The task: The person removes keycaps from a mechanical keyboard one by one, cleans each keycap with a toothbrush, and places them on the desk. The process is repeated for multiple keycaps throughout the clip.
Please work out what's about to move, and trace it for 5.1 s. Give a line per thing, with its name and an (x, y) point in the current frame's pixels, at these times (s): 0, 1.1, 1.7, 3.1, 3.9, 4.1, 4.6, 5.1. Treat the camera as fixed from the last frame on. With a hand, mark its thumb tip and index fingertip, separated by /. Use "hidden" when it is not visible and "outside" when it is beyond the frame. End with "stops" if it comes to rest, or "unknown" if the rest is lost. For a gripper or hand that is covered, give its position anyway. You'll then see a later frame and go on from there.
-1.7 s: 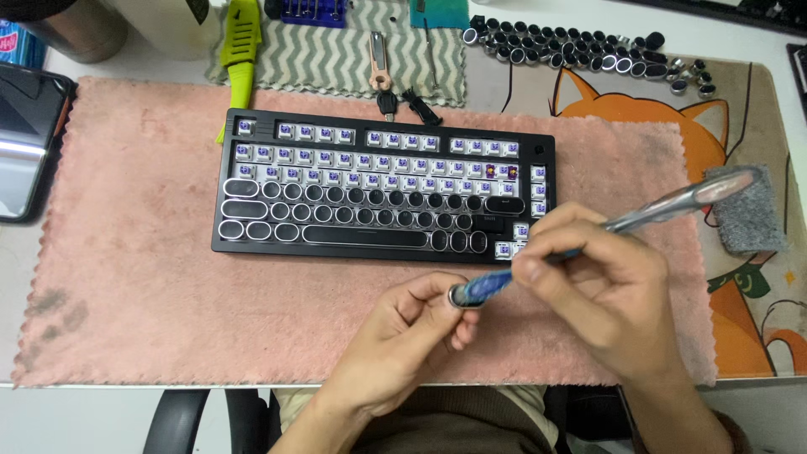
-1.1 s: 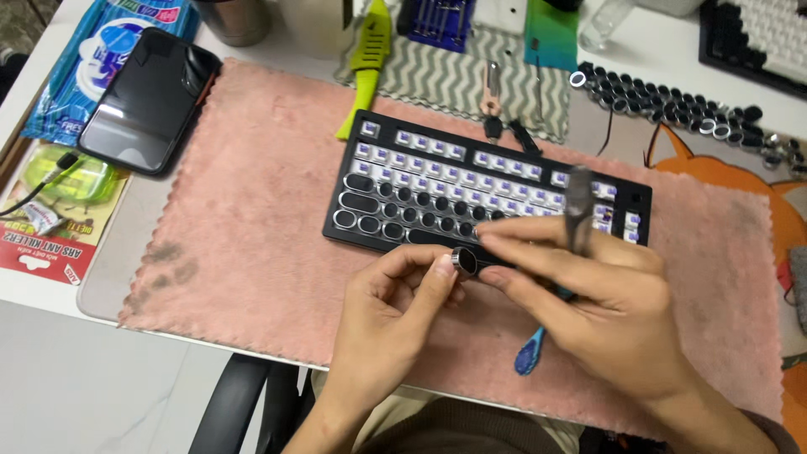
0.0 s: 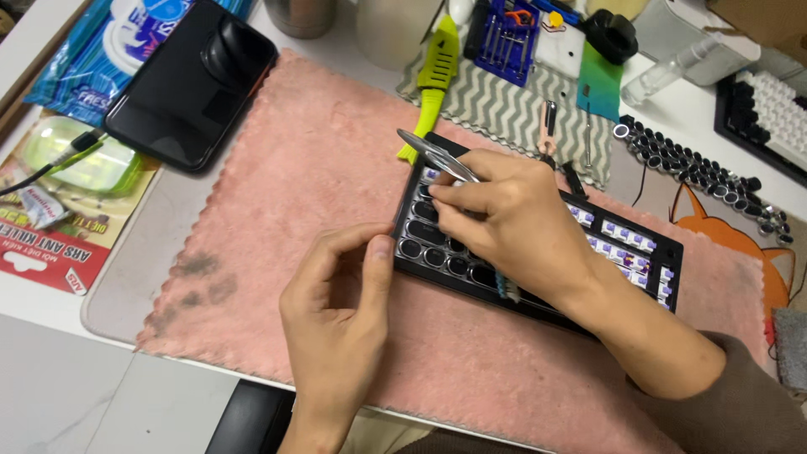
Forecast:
blue and silver toothbrush: (469, 187) (467, 178) (685, 242) outside outside outside outside outside
round silver-rimmed keycap: (620, 131) (620, 131) (620, 131) (682, 149) (747, 343) (730, 342) (738, 344) (734, 351)
left hand: (381, 242)/(390, 232) (442, 201)/(454, 180) (482, 224)/(475, 185) (715, 162)/(731, 153) (790, 370)/outside (770, 367)/(789, 298) (787, 376)/(776, 287) (787, 380)/(770, 290)
right hand: (431, 204)/(426, 194) (464, 207)/(474, 213) (685, 174)/(653, 139) outside outside (789, 374)/(793, 357) (784, 369)/(779, 356) outside/(801, 362)

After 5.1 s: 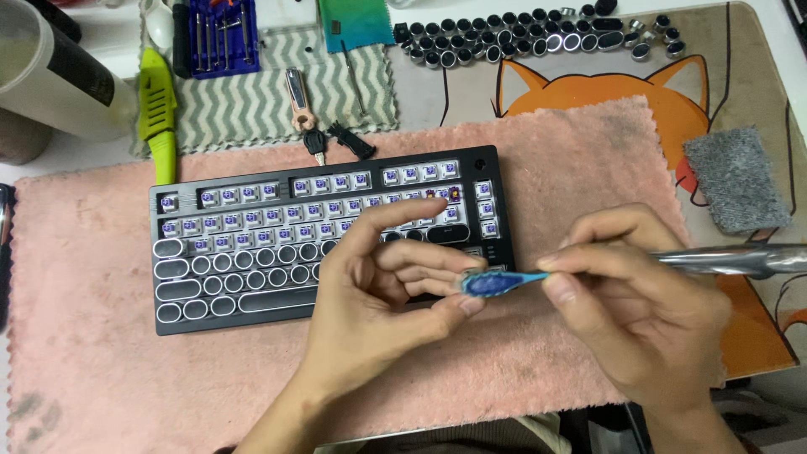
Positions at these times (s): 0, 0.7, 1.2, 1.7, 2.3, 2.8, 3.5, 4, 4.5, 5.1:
blue and silver toothbrush: (641, 265) (646, 242) (618, 254) (619, 229) (619, 246) (614, 241) (646, 260) (303, 334) (124, 219) (100, 207)
round silver-rimmed keycap: (472, 282) (471, 273) (469, 266) (463, 262) (473, 272) (466, 277) (455, 280) (298, 304) (158, 232) (159, 228)
left hand: (474, 314)/(443, 209) (452, 296)/(457, 272) (454, 281)/(422, 237) (444, 271)/(391, 251) (454, 280)/(402, 254) (445, 288)/(407, 262) (427, 295)/(403, 253) (255, 341)/(217, 303) (98, 365)/(82, 356) (78, 350)/(62, 357)
right hand: (552, 274)/(545, 262) (562, 258)/(560, 248) (527, 273)/(522, 261) (537, 262)/(530, 248) (531, 275)/(521, 265) (543, 253)/(537, 245) (555, 260)/(583, 315) (238, 360)/(222, 335) (110, 267)/(100, 254) (106, 258)/(107, 255)

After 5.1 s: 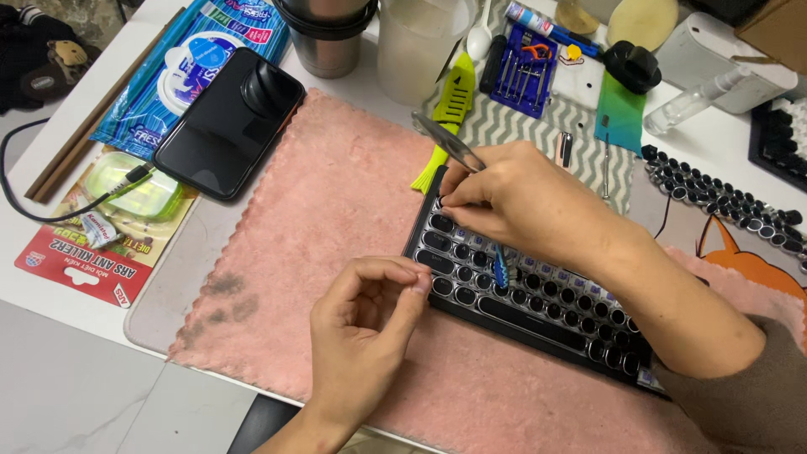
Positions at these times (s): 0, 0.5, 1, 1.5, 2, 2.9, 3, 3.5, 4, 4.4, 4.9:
blue and silver toothbrush: (477, 177) (612, 199) outside outside outside outside outside outside outside outside outside
square black keycap: (649, 151) (649, 151) (649, 151) (649, 151) (658, 152) (667, 141) (699, 147) (657, 343) (628, 377) (634, 379) (639, 399)
left hand: (421, 284)/(412, 284) (422, 263)/(427, 245) (586, 221)/(589, 177) (672, 162)/(709, 149) (684, 160)/(713, 148) (701, 159)/(722, 141) (746, 167)/(761, 145) (718, 372)/(716, 342) (665, 403)/(679, 383) (680, 407)/(688, 378) (684, 418)/(700, 404)
right hand: (446, 215)/(441, 211) (551, 206)/(530, 187) outside outside outside outside outside outside outside outside outside

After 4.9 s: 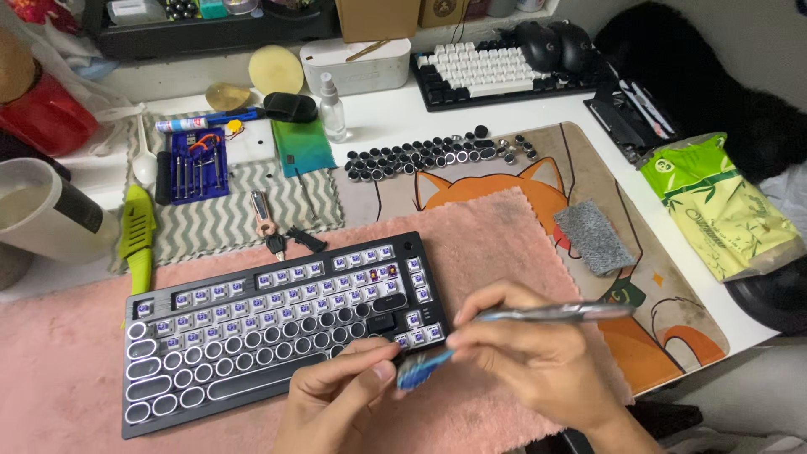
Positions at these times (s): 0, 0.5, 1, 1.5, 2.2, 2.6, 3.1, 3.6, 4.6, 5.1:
blue and silver toothbrush: (504, 325) (509, 307) (502, 306) (499, 299) (515, 294) (510, 302) (508, 287) (503, 283) stops
square black keycap: (398, 364) (405, 355) (403, 358) (401, 343) (407, 329) (405, 334) (377, 337) (143, 331) (129, 312) (132, 312)
left hand: (385, 371)/(397, 349) (394, 359)/(405, 344) (394, 360)/(406, 347) (394, 354)/(398, 321) (393, 339)/(409, 339) (392, 340)/(415, 334) (365, 348)/(401, 343) (118, 360)/(136, 322) (123, 310)/(130, 304) (118, 308)/(124, 304)
right hand: (457, 355)/(445, 342) (457, 334)/(448, 325) (455, 331)/(443, 321) (456, 326)/(446, 308) (462, 304)/(462, 292) (456, 319)/(453, 304) (464, 301)/(460, 289) (470, 290)/(470, 278) stops

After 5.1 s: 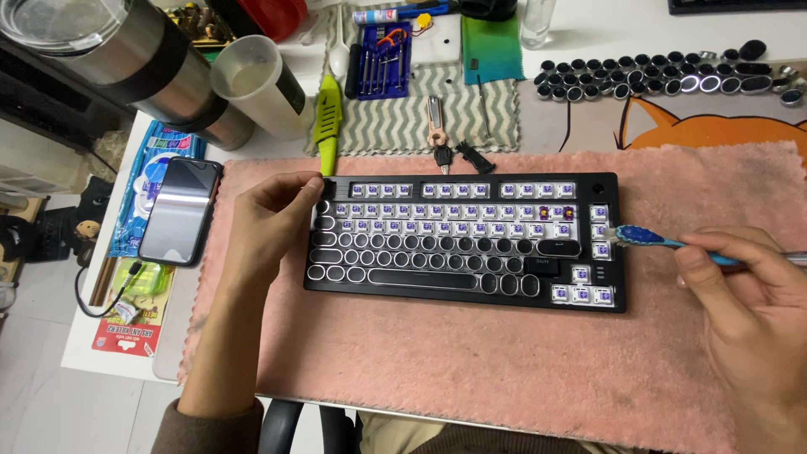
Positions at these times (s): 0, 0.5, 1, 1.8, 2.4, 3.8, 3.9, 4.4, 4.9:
blue and silver toothbrush: (744, 259) (760, 261) outside outside outside (745, 310) (756, 293) (764, 279) (761, 284)
round silver-rimmed keycap: (543, 90) (543, 90) (543, 90) (546, 85) (575, 136) (584, 309) (577, 309) (587, 317) (570, 309)
left hand: (319, 182)/(322, 179) (328, 185)/(318, 168) (441, 148)/(438, 130) (566, 103)/(562, 71) (589, 152)/(603, 114) (571, 322)/(555, 278) (569, 318)/(550, 277) (571, 320)/(557, 280) (567, 313)/(554, 278)
right hand: (686, 252)/(693, 240) (684, 252)/(692, 242) (744, 247)/(746, 232) (742, 235)/(744, 226) (733, 234)/(739, 230) (638, 322)/(641, 306) (663, 304)/(663, 291) (667, 296)/(660, 281) (656, 296)/(655, 285)

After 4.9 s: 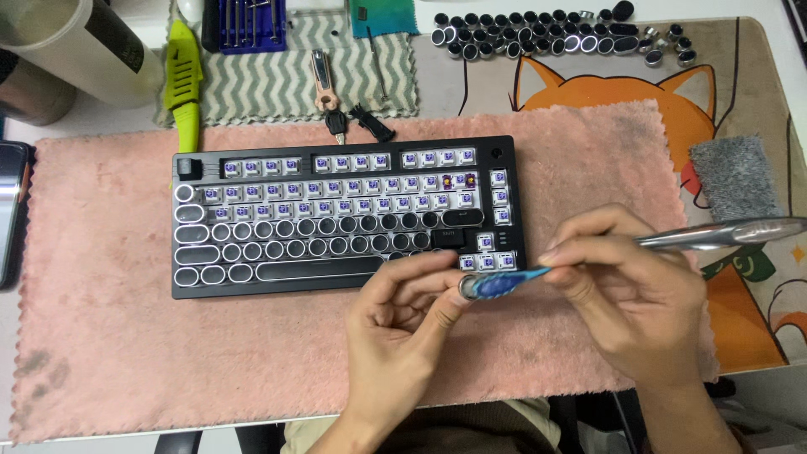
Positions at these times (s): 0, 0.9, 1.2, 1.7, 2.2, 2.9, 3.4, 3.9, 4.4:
blue and silver toothbrush: (633, 247) (632, 238) (633, 230) (607, 215) (602, 214) (603, 219) stops
round silver-rimmed keycap: (469, 288) (467, 292) (429, 283) (158, 213) (181, 223) (190, 222) stops
left hand: (465, 295)/(451, 258) (475, 317)/(483, 269) (434, 297)/(435, 255) (169, 208)/(179, 179) (194, 219)/(204, 207) (203, 215)/(211, 211) (199, 215)/(202, 220) (200, 213)/(196, 219) (203, 213)/(195, 220)
right hand: (545, 268)/(544, 256) (548, 259)/(548, 249) (566, 230)/(573, 229) (583, 204)/(588, 201) (583, 209)/(584, 202) (581, 211)/(583, 206) (581, 215)/(583, 207) stops

